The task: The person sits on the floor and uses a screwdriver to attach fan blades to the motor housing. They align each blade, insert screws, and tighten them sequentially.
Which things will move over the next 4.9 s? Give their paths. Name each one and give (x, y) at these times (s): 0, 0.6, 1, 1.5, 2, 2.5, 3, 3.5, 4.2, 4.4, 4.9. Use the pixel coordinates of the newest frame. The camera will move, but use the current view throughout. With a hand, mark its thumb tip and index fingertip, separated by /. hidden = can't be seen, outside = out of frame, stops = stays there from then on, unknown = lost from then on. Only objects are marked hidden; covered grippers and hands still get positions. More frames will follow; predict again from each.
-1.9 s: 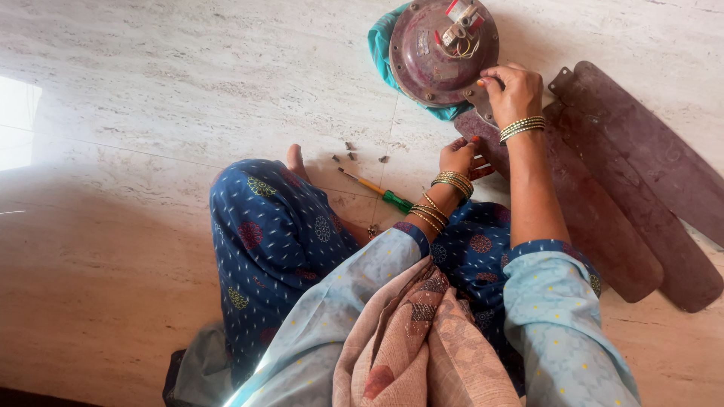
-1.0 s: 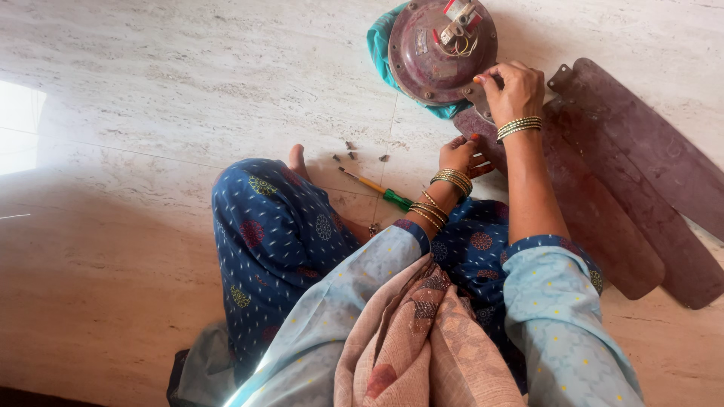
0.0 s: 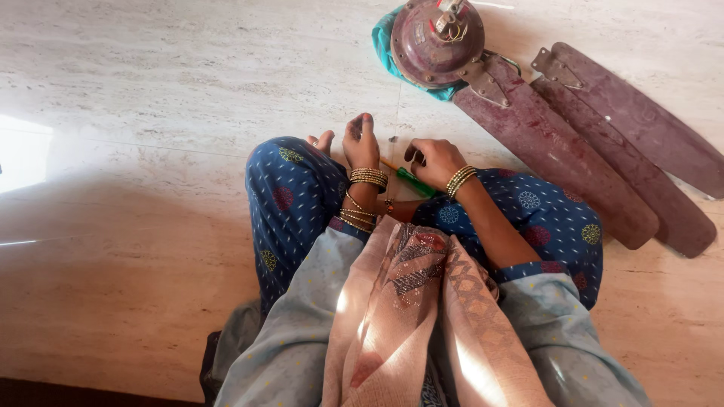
green-handled screwdriver: (405, 175) (428, 137) (470, 87) (535, 2) (529, 3) (522, 5) outside outside stops
maroon fan blade: (557, 150) (557, 150) (557, 150) (569, 139) (571, 128) (570, 122) (581, 71) stops
left hand: (365, 113)/(365, 114) (419, 131)/(412, 126) (449, 122)/(447, 110) (475, 123)/(453, 96) (478, 123)/(455, 95) (475, 124)/(453, 98) (503, 51)/(480, 18) (518, 9)/outside (517, 10)/outside (519, 7)/outside (516, 4)/outside
right hand: (409, 167)/(409, 155) (433, 149)/(432, 139) (473, 95)/(482, 81) (534, 19)/(574, 1) (528, 24)/(561, 5) (520, 22)/outside outside outside outside outside outside

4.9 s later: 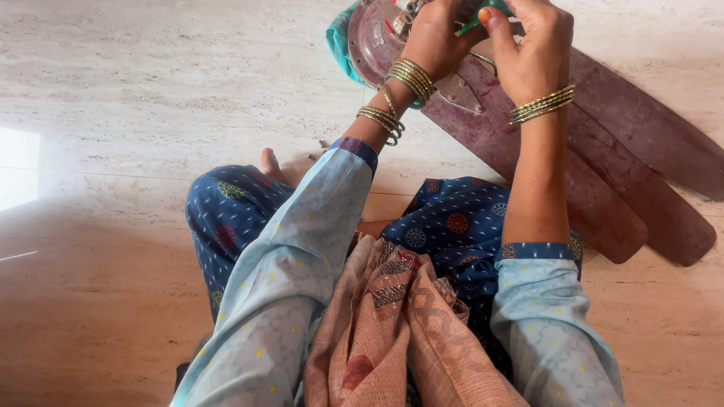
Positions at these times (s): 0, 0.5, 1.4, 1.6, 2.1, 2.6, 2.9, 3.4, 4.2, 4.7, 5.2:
green-handled screwdriver: (475, 20) (476, 23) (482, 27) (482, 26) (478, 27) (475, 29) (470, 34) (467, 37) (460, 36) (465, 32) (467, 31)
maroon fan blade: (547, 163) (547, 163) (547, 163) (547, 163) (547, 163) (517, 153) stops
left hand: (488, 23)/(479, 2) (491, 32)/(493, 2) (495, 35)/outside (494, 33)/(490, 12) (479, 58)/(469, 2) (456, 147)/(419, 110) stops
right hand: (490, 14)/outside (485, 17)/outside (494, 10)/outside (491, 12)/(503, 6) (484, 19)/outside (487, 24)/outside (480, 27)/(492, 4) (477, 32)/(484, 14) (466, 26)/(471, 5) (468, 19)/outside (484, 9)/outside

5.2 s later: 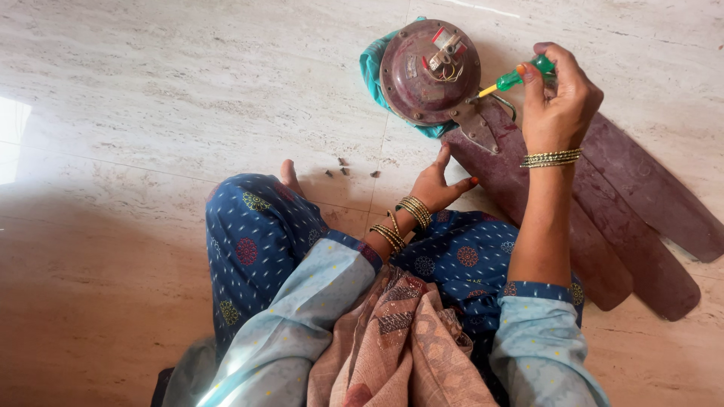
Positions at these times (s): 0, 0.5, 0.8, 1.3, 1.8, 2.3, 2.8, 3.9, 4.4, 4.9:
left hand: (475, 183)/(442, 143) (473, 182)/(441, 142) (473, 181)/(441, 141) (475, 182)/(442, 141) (474, 180)/(441, 140) (473, 180)/(441, 141) (472, 180)/(441, 141) (523, 77)/(517, 55) (517, 79)/(515, 57) (518, 80)/(521, 57)
right hand: (528, 65)/(539, 50) (520, 64)/(534, 51) (527, 66)/(553, 51) (522, 69)/(547, 59) (522, 70)/(544, 64) (520, 75)/(541, 65) (526, 69)/(541, 52) (528, 68)/(538, 50) (522, 72)/(531, 52) (524, 72)/(532, 54)

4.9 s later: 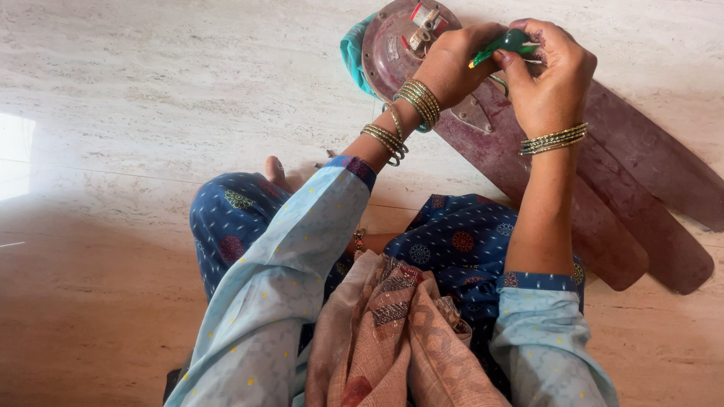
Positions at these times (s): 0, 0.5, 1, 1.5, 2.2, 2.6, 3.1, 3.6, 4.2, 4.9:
green-handled screwdriver: (489, 52) (491, 52) (491, 45) (488, 49) (351, 177) (385, 205) (380, 221) (384, 223) (372, 211) (372, 211)
round maroon fan motor housing: (408, 50) (408, 50) (408, 50) (408, 50) (408, 50) (408, 50) (408, 50) (415, 68) (406, 54) (413, 65)
maroon fan blade: (546, 182) (546, 182) (546, 182) (546, 182) (546, 182) (546, 182) (548, 173) (603, 97) (595, 75) outside
left hand: (504, 60)/(506, 36) (504, 60)/(505, 39) (499, 53)/(497, 35) (497, 60)/(497, 42) (370, 162)/(358, 158) (393, 192)/(390, 186) (395, 192)/(396, 188) (411, 210)/(402, 190) (378, 89)/(362, 68) (413, 119)/(376, 47)
right hand: (507, 51)/(513, 31) (506, 50)/(515, 31) (500, 42)/(513, 21) (497, 44)/(513, 22) (466, 131)/(478, 111) (438, 178)/(447, 159) (461, 154)/(465, 165) (539, 128)/(536, 127) (464, 102)/(482, 97) (436, 100)/(448, 98)

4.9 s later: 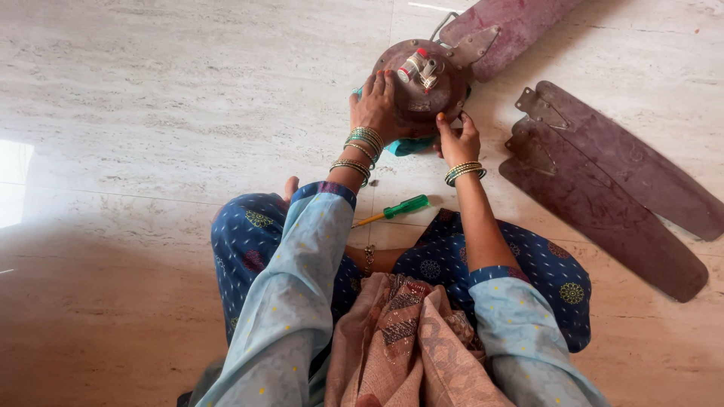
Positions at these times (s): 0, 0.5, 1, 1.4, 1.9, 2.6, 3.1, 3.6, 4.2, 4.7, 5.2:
green-handled screwdriver: (387, 214) (387, 214) (387, 214) (387, 214) (387, 214) (387, 214) (382, 240) (464, 202) (435, 167) (423, 157) (422, 155)
round maroon fan motor housing: (420, 87) (422, 91) (419, 98) (419, 91) (405, 91) (425, 96) stops
maroon fan blade: (523, 20) (461, 3) (362, 2) (367, 9) (353, 41) (251, 75) (239, 75) (235, 79) (236, 114) stops
left hand: (420, 137)/(384, 72) (410, 177)/(398, 104) (433, 201)/(436, 142) (376, 109)/(353, 104) (363, 114)/(365, 116) (407, 134)/(406, 139) (390, 120)/(392, 132) (394, 120)/(386, 129) (408, 147)/(411, 145) (423, 134)/(429, 131) (423, 134)/(428, 134)
right hand: (440, 119)/(451, 117) (442, 142)/(476, 113) (434, 176)/(445, 148) (469, 193)/(482, 163) (515, 190)/(578, 127) (441, 199)/(447, 170) (410, 227)/(399, 224) (468, 198)/(466, 185) (436, 172)/(444, 158) (421, 169)/(429, 153) (418, 171)/(431, 161)

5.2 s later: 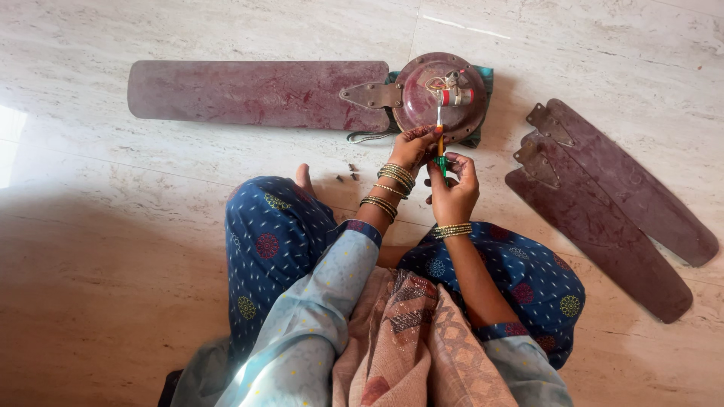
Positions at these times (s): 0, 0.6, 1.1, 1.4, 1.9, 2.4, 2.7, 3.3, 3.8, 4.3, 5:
green-handled screwdriver: (440, 147) (419, 172) (398, 214) (402, 223) stops
maroon fan blade: (600, 228) (600, 228) (600, 228) (600, 228) (600, 228) (600, 228) (600, 228) (602, 236) (549, 228) (516, 204) (498, 197)
left hand: (436, 131)/(440, 132) (414, 143)/(417, 141) (379, 167)/(360, 166) (392, 166)/(368, 153) (415, 171)/(392, 154) (413, 183)/(401, 171) (468, 203)/(457, 191) (521, 203)/(498, 187) (475, 196)/(476, 187) (444, 167)/(441, 162) (440, 164)/(443, 166)
right hand: (432, 163)/(445, 155) (413, 188)/(417, 175) (398, 222)/(403, 204) (435, 164)/(461, 143) (423, 146)/(438, 140) (446, 165)/(467, 132) (596, 217)/(624, 205) (588, 279)/(623, 222) (553, 283)/(583, 235) (537, 238)/(544, 218) (525, 240)/(533, 231)

